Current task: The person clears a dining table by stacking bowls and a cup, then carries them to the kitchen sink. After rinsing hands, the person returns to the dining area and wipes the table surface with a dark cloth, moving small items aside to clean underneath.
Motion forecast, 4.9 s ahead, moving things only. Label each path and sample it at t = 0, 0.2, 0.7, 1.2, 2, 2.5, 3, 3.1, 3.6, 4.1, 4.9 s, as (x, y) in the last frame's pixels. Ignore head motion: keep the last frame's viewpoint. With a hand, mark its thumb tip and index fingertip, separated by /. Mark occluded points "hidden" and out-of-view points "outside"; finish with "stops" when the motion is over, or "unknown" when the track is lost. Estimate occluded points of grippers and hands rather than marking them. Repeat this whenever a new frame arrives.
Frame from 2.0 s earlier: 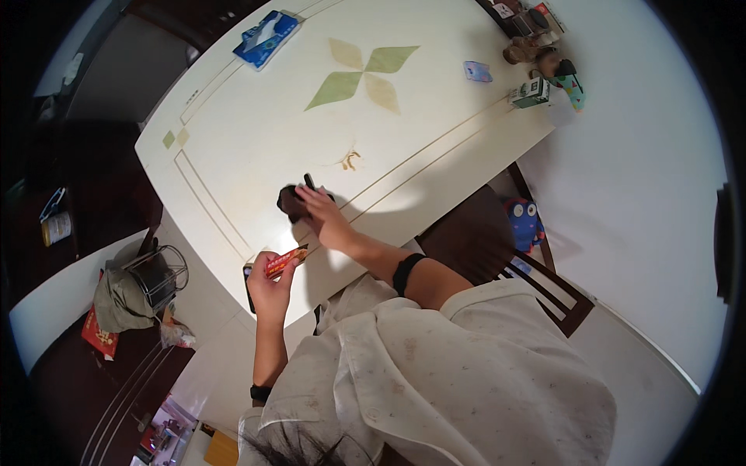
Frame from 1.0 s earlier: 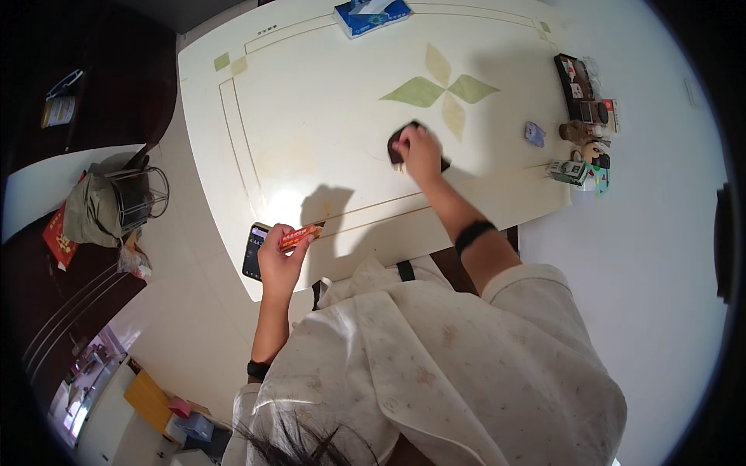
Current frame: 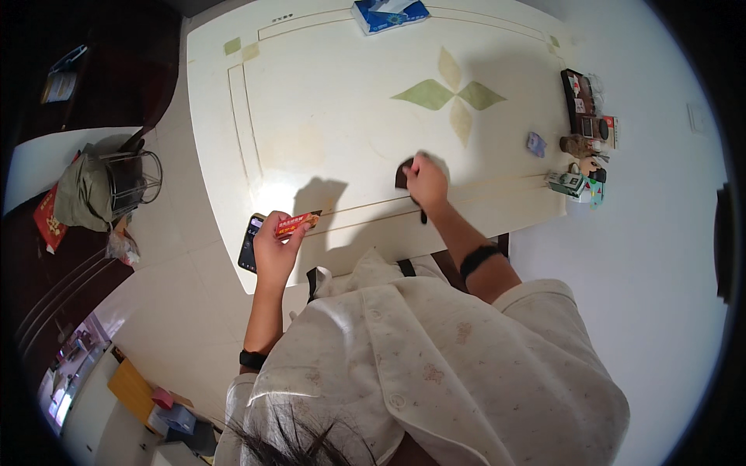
dark cleaning cloth: (409, 175) (414, 152) (415, 159) (419, 170) (407, 161) (419, 176) (419, 179) (410, 158) (400, 173) (417, 177) (371, 142)
small red packet: (298, 224) (302, 222) (308, 222) (316, 222) (330, 214) (334, 220) (336, 231) (336, 230) (339, 243) (326, 232) (318, 222)
left hand: (305, 221)/(291, 224) (309, 223)/(295, 225) (316, 221)/(302, 223) (323, 222)/(310, 222) (338, 216)/(324, 217) (340, 222)/(325, 223) (347, 230)/(332, 233) (346, 228)/(331, 231) (347, 243)/(335, 244) (333, 233)/(321, 234) (327, 225)/(313, 223)
right hand: (405, 165)/(416, 168) (410, 150)/(421, 154) (412, 155)/(422, 157) (414, 162)/(425, 164) (408, 162)/(415, 160) (411, 166)/(419, 165) (418, 168)/(425, 167) (410, 153)/(417, 151) (394, 167)/(401, 163) (409, 168)/(419, 169) (371, 140)/(382, 141)

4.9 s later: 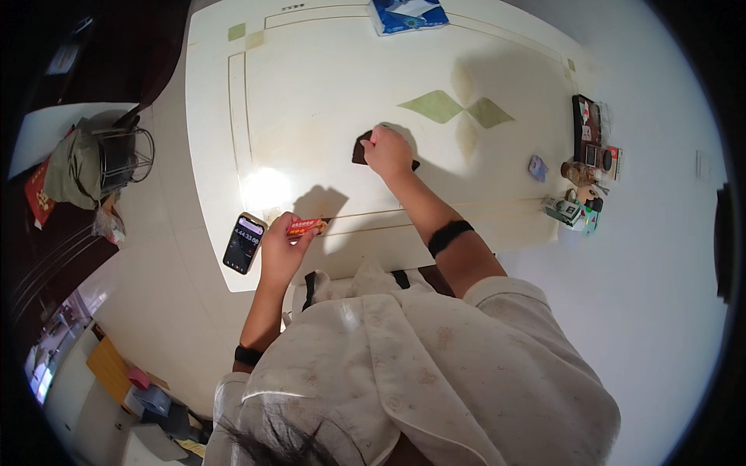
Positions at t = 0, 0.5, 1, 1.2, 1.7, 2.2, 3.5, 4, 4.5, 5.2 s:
dark cleaning cloth: (367, 148) (407, 128) (418, 140) (365, 134) (370, 103) (354, 220) (372, 220) (303, 162) (373, 245) (463, 220)
small red packet: (307, 227) (318, 228) (315, 229) (311, 240) (289, 264) (268, 272) (282, 264) (278, 256) (286, 250) (293, 246)
left hand: (315, 231)/(301, 228) (321, 235)/(307, 230) (317, 235)/(305, 232) (313, 242)/(301, 241) (298, 265)/(284, 267) (278, 267)/(268, 269) (295, 263)/(281, 260) (289, 255)/(275, 248) (294, 249)/(281, 241) (298, 246)/(285, 238)
right hand: (368, 147)/(379, 148) (407, 125)/(419, 131) (414, 130)/(427, 139) (358, 129)/(371, 136) (361, 103)/(376, 110) (341, 224)/(352, 218) (369, 238)/(361, 229) (301, 179)/(299, 168) (367, 260)/(364, 253) (456, 214)/(471, 207)

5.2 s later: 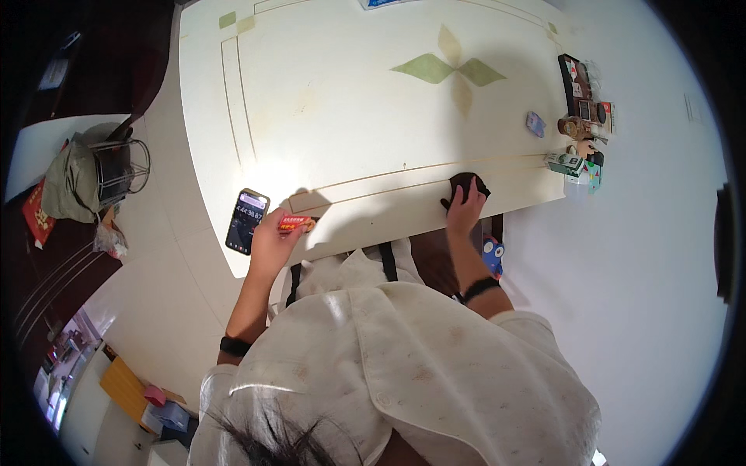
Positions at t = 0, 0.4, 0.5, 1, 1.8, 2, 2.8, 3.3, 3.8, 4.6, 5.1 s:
dark cleaning cloth: (467, 189) (326, 135) (312, 128) (458, 164) (486, 176) (504, 199) (516, 172) (416, 161) (438, 133) (501, 154) (405, 87)
small red packet: (297, 224) (277, 229) (280, 223) (331, 222) (397, 143) (459, 97) (500, 74) (500, 74) (500, 74) (531, 110) (541, 114)
green and white box: (565, 163) (565, 163) (565, 163) (565, 163) (565, 163) (565, 163) (549, 157) (424, 94) (384, 120) (378, 129) (358, 152)
small lilac packet: (535, 123) (535, 123) (535, 123) (535, 123) (535, 123) (535, 123) (535, 123) (535, 123) (535, 123) (543, 122) (550, 123)
left hand: (303, 227)/(288, 220) (284, 233)/(270, 231) (286, 226)/(272, 224) (330, 226)/(319, 208) (387, 146)/(380, 146) (445, 106)/(438, 94) (516, 174)/(526, 149) (403, 115)/(380, 85) (370, 140)/(340, 115) (371, 151)/(340, 128) (355, 177)/(320, 155)
right hand: (460, 183)/(473, 175) (313, 145)/(317, 130) (308, 134)/(311, 117) (439, 153)/(471, 142) (486, 183)/(492, 161) (504, 205)/(513, 188) (504, 178)/(525, 166) (410, 158)/(407, 148) (427, 139)/(432, 117) (506, 138)/(514, 121) (393, 91)/(393, 75)

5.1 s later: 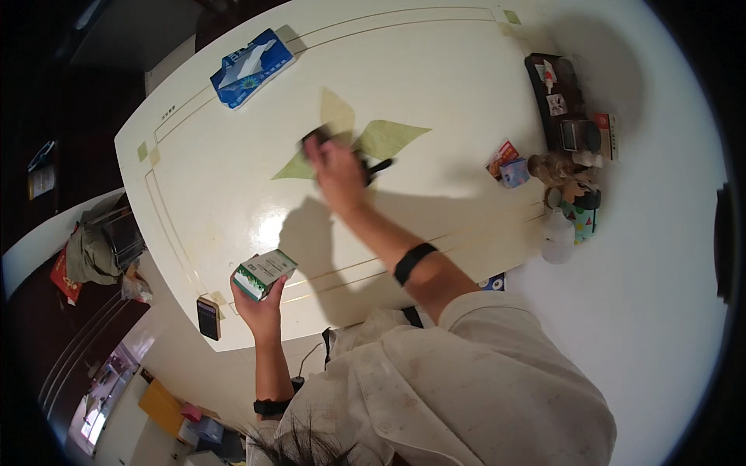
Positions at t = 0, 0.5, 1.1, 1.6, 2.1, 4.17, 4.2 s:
dark cleaning cloth: (335, 156) (383, 145) (331, 152) (473, 97) (302, 159) (314, 222) (331, 230)
green and white box: (265, 274) (269, 272) (282, 238) (332, 219) (274, 227) (197, 332) (197, 332)
left hand: (284, 279)/(250, 264) (292, 274)/(260, 259) (303, 252)/(272, 233) (350, 240)/(319, 212) (299, 242)/(259, 225) (230, 318)/(204, 305) (228, 317)/(202, 305)
right hand: (322, 164)/(318, 146) (385, 140)/(390, 131) (326, 166)/(312, 141) (459, 91)/(481, 76) (298, 175)/(281, 154) (323, 240)/(314, 219) (340, 247)/(329, 228)

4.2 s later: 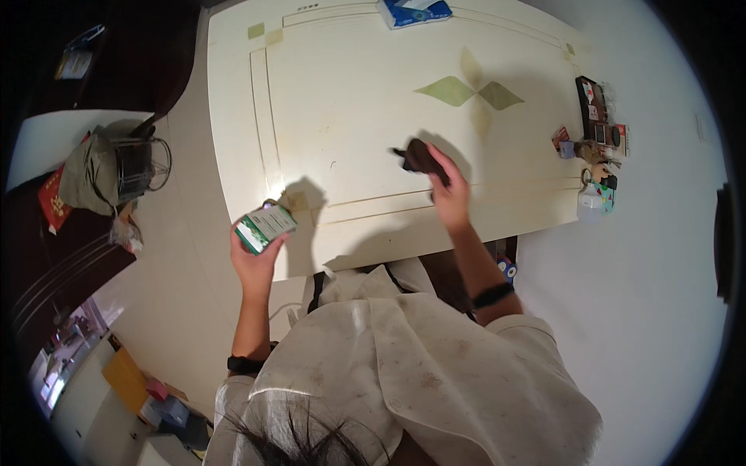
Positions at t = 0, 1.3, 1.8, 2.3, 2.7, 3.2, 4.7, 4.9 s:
dark cleaning cloth: (424, 161) (412, 151) (350, 203) (184, 243) (171, 177) (210, 66) (278, 72) (277, 59)
green and white box: (265, 227) (331, 250) (366, 246) stops
left hand: (283, 235)/(253, 216) (352, 248)/(331, 214) (266, 292)/(260, 279) (207, 331)/(204, 325) (186, 299)/(184, 292) (131, 197)/(133, 189) outside outside
right hand: (427, 178)/(424, 157) (415, 148)/(407, 123) (371, 192)/(366, 157) (177, 217)/(173, 204) (167, 153)/(168, 148) (226, 44)/(231, 46) (276, 61)/(292, 59) (275, 47)/(296, 44)

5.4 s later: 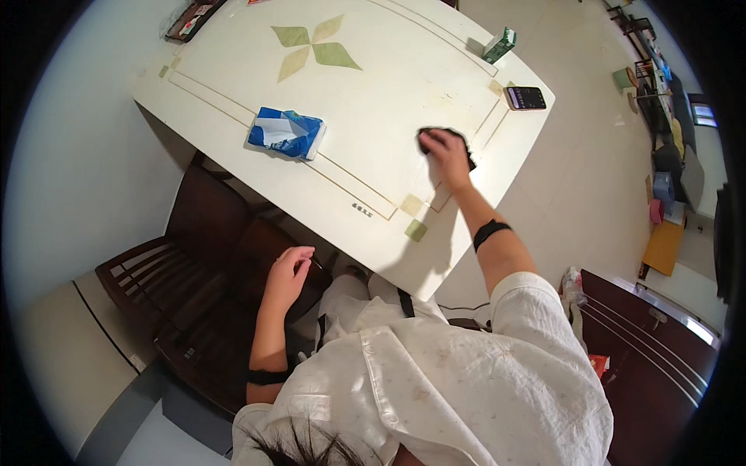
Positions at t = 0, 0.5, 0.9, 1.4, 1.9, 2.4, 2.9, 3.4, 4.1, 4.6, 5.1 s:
dark cleaning cloth: (444, 147) (416, 212) (422, 221) (411, 204) (262, 117) (176, 94) (217, 83) (234, 117) (220, 85) (198, 73) (223, 71)
blue tissue pack: (286, 133) (286, 133) (300, 130) (226, 100) (154, 123) (136, 137) (141, 124) (142, 111) (142, 108) (141, 98) (158, 74)
left hand: (308, 259)/(311, 247) (272, 163)/(281, 121) (294, 151)/(311, 120) (245, 138)/(233, 108) (180, 143)/(173, 134) (151, 162)/(151, 150) (151, 156)/(153, 141) (151, 143)/(156, 129) (151, 140)/(155, 126) (152, 131)/(154, 117) (169, 109)/(160, 84)
right hand: (428, 150)/(426, 131) (414, 223)/(408, 199) (414, 233)/(416, 202) (419, 190)/(430, 178) (264, 108)/(276, 85) (180, 95)/(186, 73) (208, 93)/(212, 72) (226, 125)/(230, 101) (211, 89)/(220, 68) (185, 81)/(189, 65) (220, 74)/(225, 52)

